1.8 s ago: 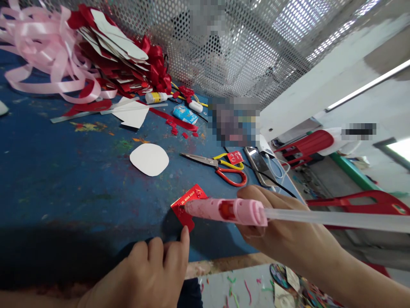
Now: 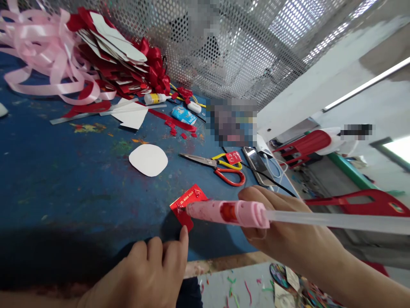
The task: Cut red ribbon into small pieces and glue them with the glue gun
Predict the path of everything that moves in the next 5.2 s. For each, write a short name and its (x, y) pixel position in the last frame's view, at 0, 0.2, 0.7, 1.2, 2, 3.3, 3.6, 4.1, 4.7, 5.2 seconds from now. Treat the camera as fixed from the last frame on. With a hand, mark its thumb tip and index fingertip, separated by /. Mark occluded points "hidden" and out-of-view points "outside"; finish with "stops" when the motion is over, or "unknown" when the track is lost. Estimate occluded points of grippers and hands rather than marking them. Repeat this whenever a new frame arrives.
pink hot glue gun: (226, 212) (225, 211) (221, 208) (232, 216) (229, 217) (221, 207) (238, 201) (223, 204) stops
right hand: (255, 203)/(250, 221) (254, 203)/(248, 219) (249, 197)/(242, 213) (262, 208)/(257, 225) (258, 205)/(252, 223) (235, 198)/(243, 212) (244, 199)/(251, 210) (235, 201)/(241, 211) (234, 200)/(234, 202) (239, 201)/(239, 208)

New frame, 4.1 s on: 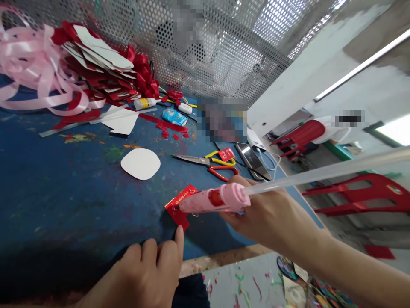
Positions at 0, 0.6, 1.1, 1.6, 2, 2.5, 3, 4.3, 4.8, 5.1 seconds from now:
pink hot glue gun: (213, 199) (210, 200) (213, 200) (213, 199) (212, 196) (217, 194) (204, 153) (228, 176) (233, 151) (233, 149)
notched red card with gold lettering: (181, 202) (181, 202) (181, 201) (181, 201) (180, 201) (180, 202) (185, 205) (202, 250) (201, 230) (201, 230)
left hand: (174, 263)/(180, 233) (174, 262)/(179, 234) (173, 260)/(179, 233) (168, 250)/(180, 233) (167, 250)/(179, 233) (172, 256)/(179, 232) (181, 268)/(184, 228) (195, 305)/(186, 280) unknown
right hand: (224, 196)/(231, 205) (222, 195)/(224, 197) (226, 195)/(229, 202) (223, 195)/(230, 204) (224, 195)/(229, 205) (226, 193)/(232, 199) (213, 162)/(211, 153) (239, 176)/(241, 164) (236, 157)/(235, 151) (236, 153)/(232, 152)

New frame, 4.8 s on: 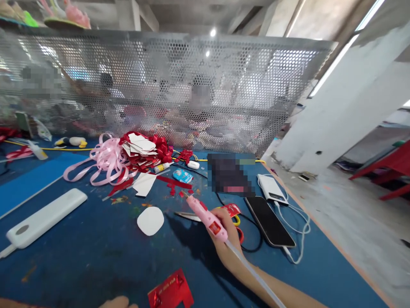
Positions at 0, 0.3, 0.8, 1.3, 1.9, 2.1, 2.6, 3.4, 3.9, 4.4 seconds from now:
pink hot glue gun: (206, 217) (207, 215) (218, 211) (227, 206) (232, 216) (239, 245) (219, 299) (193, 306) outside outside
notched red card with gold lettering: (170, 292) (170, 292) (159, 282) (151, 275) (163, 249) (163, 242) (155, 244) stops
right hand: (209, 223)/(208, 217) (208, 219)/(207, 217) (209, 218)/(210, 213) (213, 214)/(216, 209) (219, 226)/(218, 223) (216, 251)/(224, 255) (193, 277)/(202, 275) (190, 299)/(186, 275) (185, 295)/(178, 288) (185, 294)/(178, 293)

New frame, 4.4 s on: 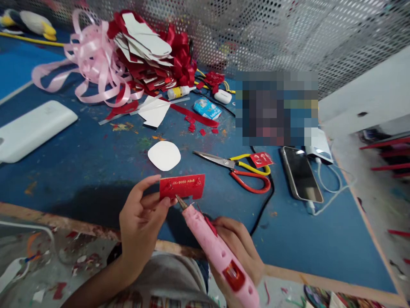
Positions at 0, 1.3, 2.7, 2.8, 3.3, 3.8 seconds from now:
left hand: (168, 196)/(158, 177) (160, 194)/(146, 171) (161, 198)/(148, 176) (163, 198)/(150, 177) (168, 202)/(160, 184) (165, 201)/(163, 190)

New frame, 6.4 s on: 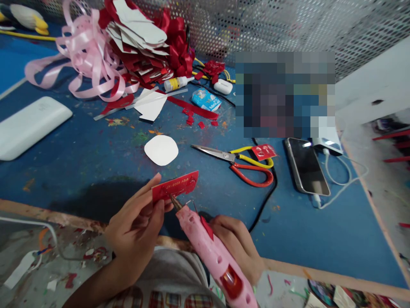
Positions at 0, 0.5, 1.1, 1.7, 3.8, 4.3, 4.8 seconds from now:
notched red card with gold lettering: (176, 187) (172, 186) (167, 187) (165, 188) (161, 188) (163, 190) (165, 190)
left hand: (161, 201)/(159, 186) (159, 200)/(158, 188) (153, 199)/(149, 184) (152, 201)/(146, 188) (150, 200)/(145, 189) (151, 203)/(144, 191) (153, 203)/(147, 191)
right hand: (219, 233)/(204, 228) (218, 231)/(204, 230) (216, 233)/(205, 234) (219, 231)/(209, 239) (211, 230)/(199, 231) unknown

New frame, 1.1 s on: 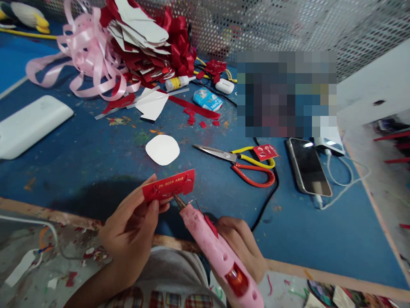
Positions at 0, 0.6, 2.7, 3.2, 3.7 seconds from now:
left hand: (155, 199)/(151, 184) (154, 201)/(147, 188) stops

